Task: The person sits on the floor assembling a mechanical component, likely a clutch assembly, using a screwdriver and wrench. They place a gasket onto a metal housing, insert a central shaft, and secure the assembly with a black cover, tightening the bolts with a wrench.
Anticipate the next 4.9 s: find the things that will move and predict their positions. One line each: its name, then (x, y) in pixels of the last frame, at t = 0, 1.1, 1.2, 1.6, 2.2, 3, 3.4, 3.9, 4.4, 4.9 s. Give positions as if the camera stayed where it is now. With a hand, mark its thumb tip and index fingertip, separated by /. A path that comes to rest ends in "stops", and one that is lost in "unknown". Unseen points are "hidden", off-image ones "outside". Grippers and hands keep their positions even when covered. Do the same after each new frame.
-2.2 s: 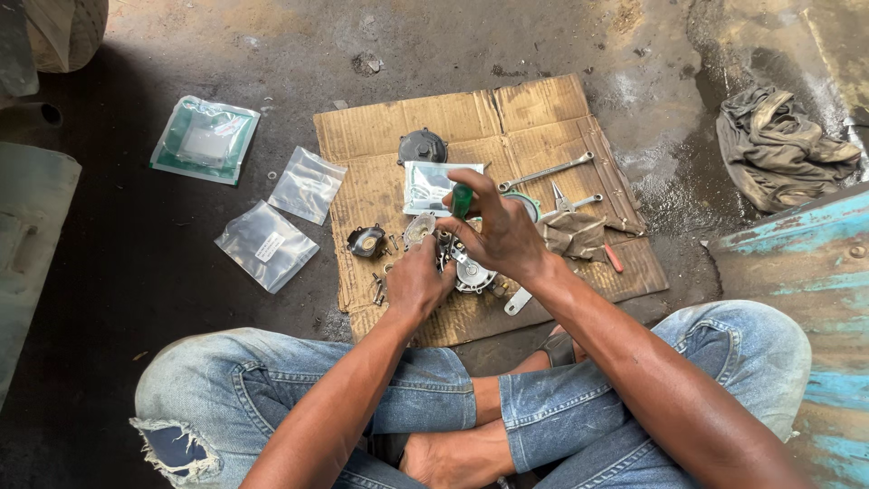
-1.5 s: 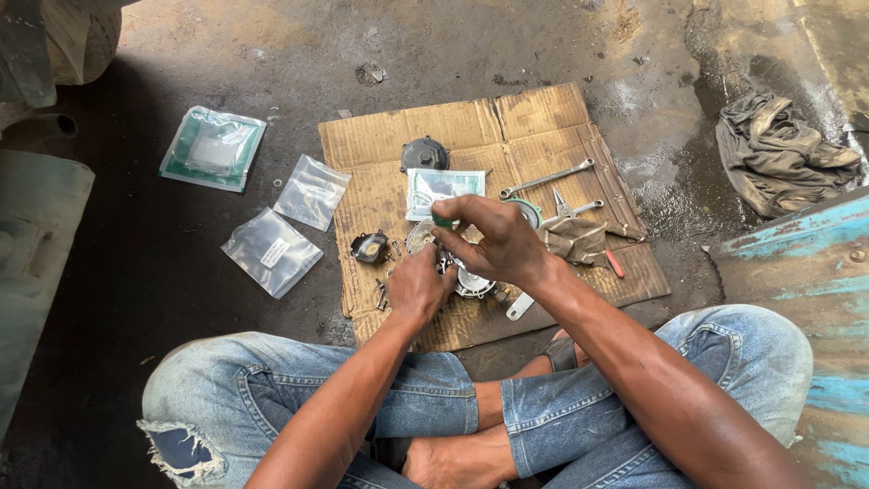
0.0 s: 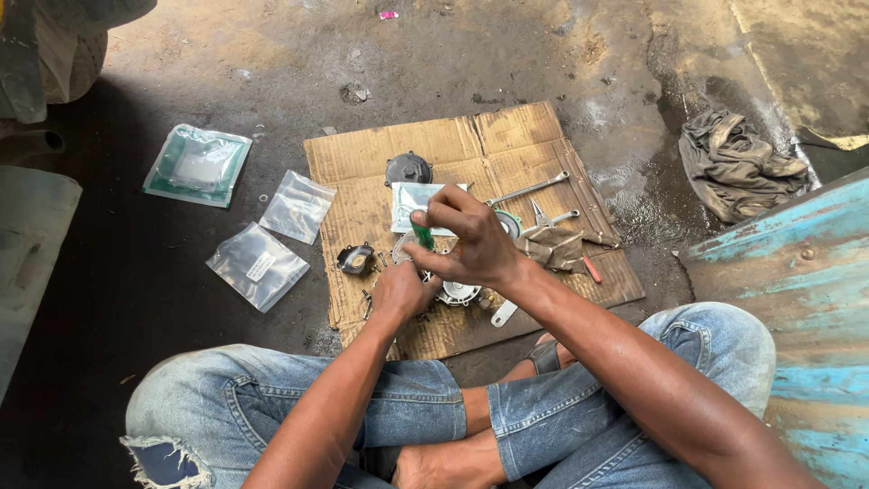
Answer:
right hand: (412, 247)/(428, 225) (406, 226)/(411, 203) (398, 237)/(432, 227) (400, 243)/(436, 231) (408, 231)/(431, 221) (413, 235)/(426, 227) (408, 239)/(446, 228) (411, 232)/(433, 230) (420, 257)/(442, 231) (424, 244)/(422, 230)

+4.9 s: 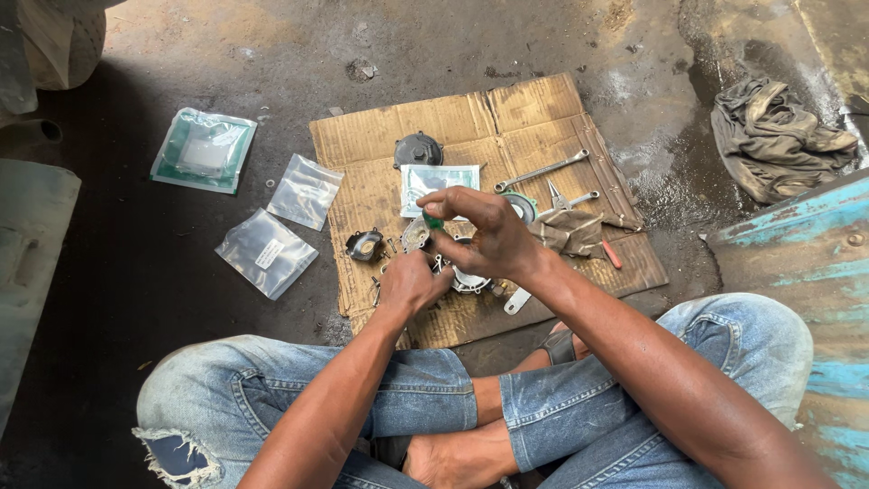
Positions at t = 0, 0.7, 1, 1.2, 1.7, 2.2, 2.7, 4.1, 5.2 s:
green-handled screwdriver: (433, 221) (438, 216) (439, 223) (434, 228) (444, 221) (472, 220) (522, 242) (520, 289) (520, 284)
round metal housing: (466, 270) (466, 270) (466, 272) (464, 274) (466, 274) (467, 265) (455, 270) (457, 288) (459, 284)
left hand: (448, 272)/(428, 278) (451, 267)/(430, 272) (451, 267)/(433, 267) (452, 268)/(433, 266) (452, 267)/(433, 267) (458, 273)/(431, 270) (446, 269)/(430, 258) (449, 289)/(448, 263) (448, 284)/(445, 258)
right hand: (434, 230)/(432, 216) (430, 226)/(438, 210) (432, 229)/(449, 218) (420, 229)/(442, 222) (433, 224)/(452, 219) (457, 220)/(477, 203) (531, 252)/(529, 232) (531, 300)/(530, 285) (533, 286)/(534, 290)

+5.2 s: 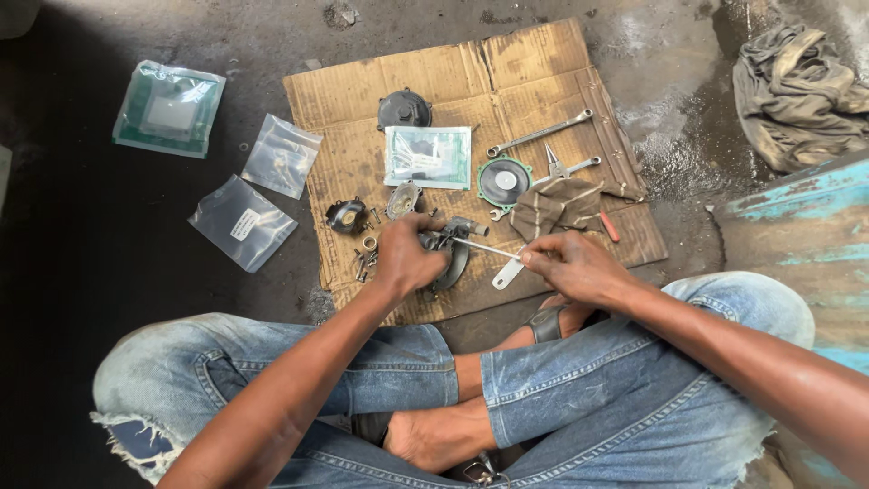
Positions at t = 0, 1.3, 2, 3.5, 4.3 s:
left hand: (438, 254)/(436, 227) (432, 273)/(457, 223) (440, 270)/(458, 225) (423, 272)/(449, 209) (424, 274)/(451, 210)

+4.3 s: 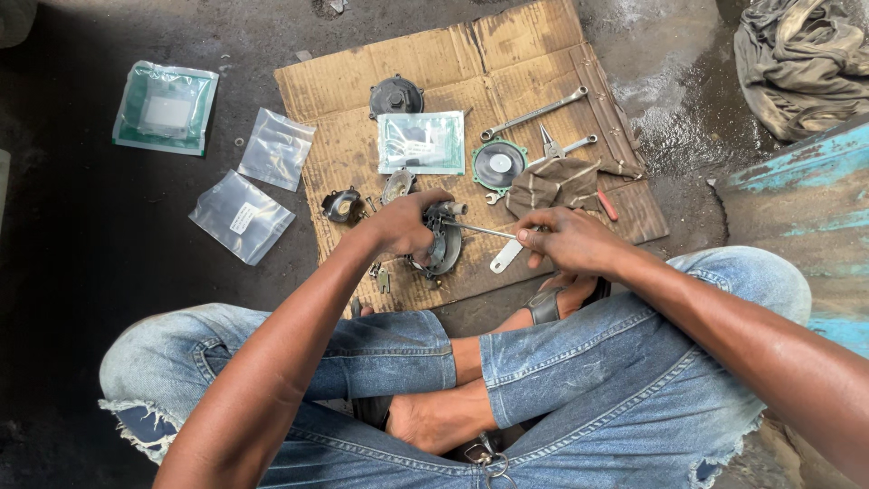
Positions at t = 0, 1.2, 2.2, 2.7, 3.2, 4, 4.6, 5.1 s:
right hand: (521, 235)/(521, 234) (530, 254)/(515, 228) (519, 259)/(518, 240) (518, 256)/(521, 243) (515, 255)/(514, 234) (516, 256)/(514, 237) (521, 264)/(516, 240) (520, 263)/(519, 246)

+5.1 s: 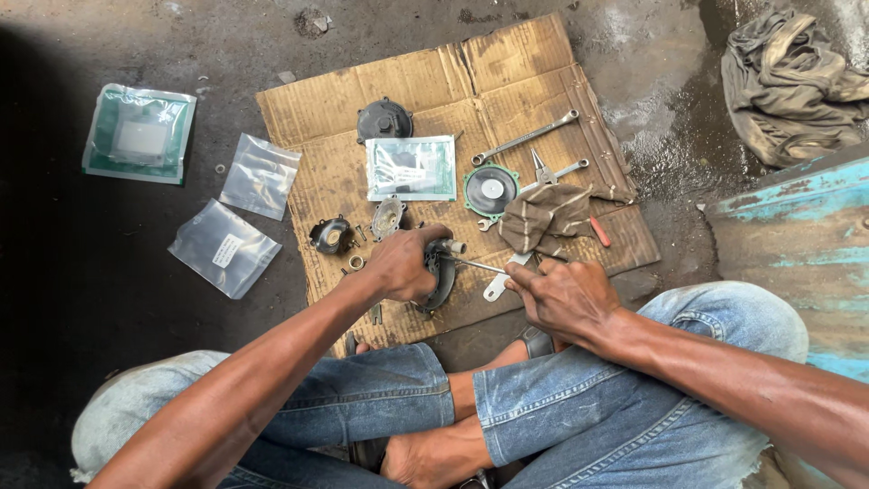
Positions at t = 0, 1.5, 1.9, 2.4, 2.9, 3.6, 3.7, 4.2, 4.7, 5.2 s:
green-handled screwdriver: (505, 272) (507, 274) (507, 261) (555, 197) (519, 244) (500, 288) stops
round metal housing: (439, 274) (437, 278) (434, 271) (433, 261) (446, 252) (451, 255) (452, 254) (452, 255) (454, 250) (453, 261)
left hand: (417, 280)/(445, 232) (413, 283)/(441, 239) (416, 276)/(439, 225) (410, 254)/(428, 214) (420, 241)/(429, 200) (451, 270)/(436, 198) (456, 267)/(431, 194) (452, 262)/(426, 181) (452, 252)/(435, 186) (437, 223)/(434, 206)
right hand: (513, 286)/(511, 267) (512, 285)/(512, 274) (511, 271)/(513, 256) (554, 209)/(556, 191) (506, 224)/(508, 209) (478, 231)/(460, 237) (477, 229)/(463, 240) (477, 230)/(463, 240) (482, 225)/(469, 237) (457, 252)/(455, 239)

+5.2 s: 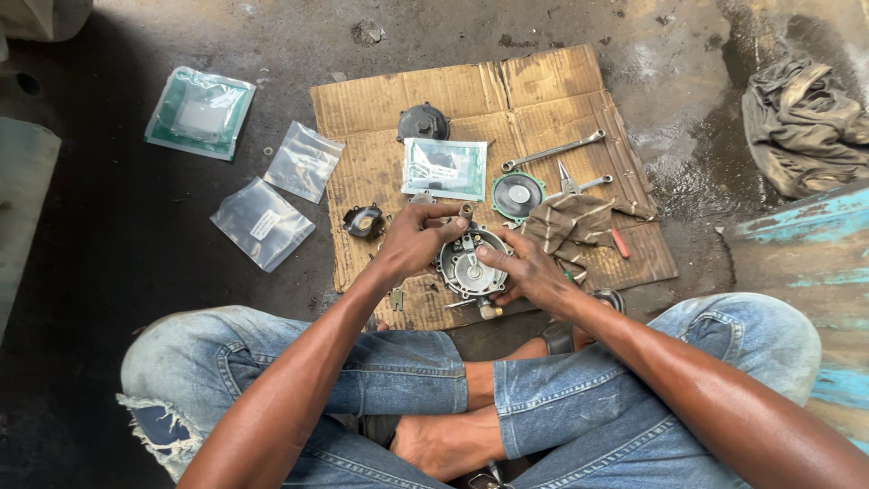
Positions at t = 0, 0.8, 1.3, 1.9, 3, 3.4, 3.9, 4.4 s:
right hand: (479, 252)/(477, 243) (476, 251)/(481, 246) (473, 264)/(482, 243) (470, 276)/(488, 237) (469, 279)/(489, 231) (470, 288)/(482, 237) (470, 278)/(487, 237) (469, 275)/(490, 242)

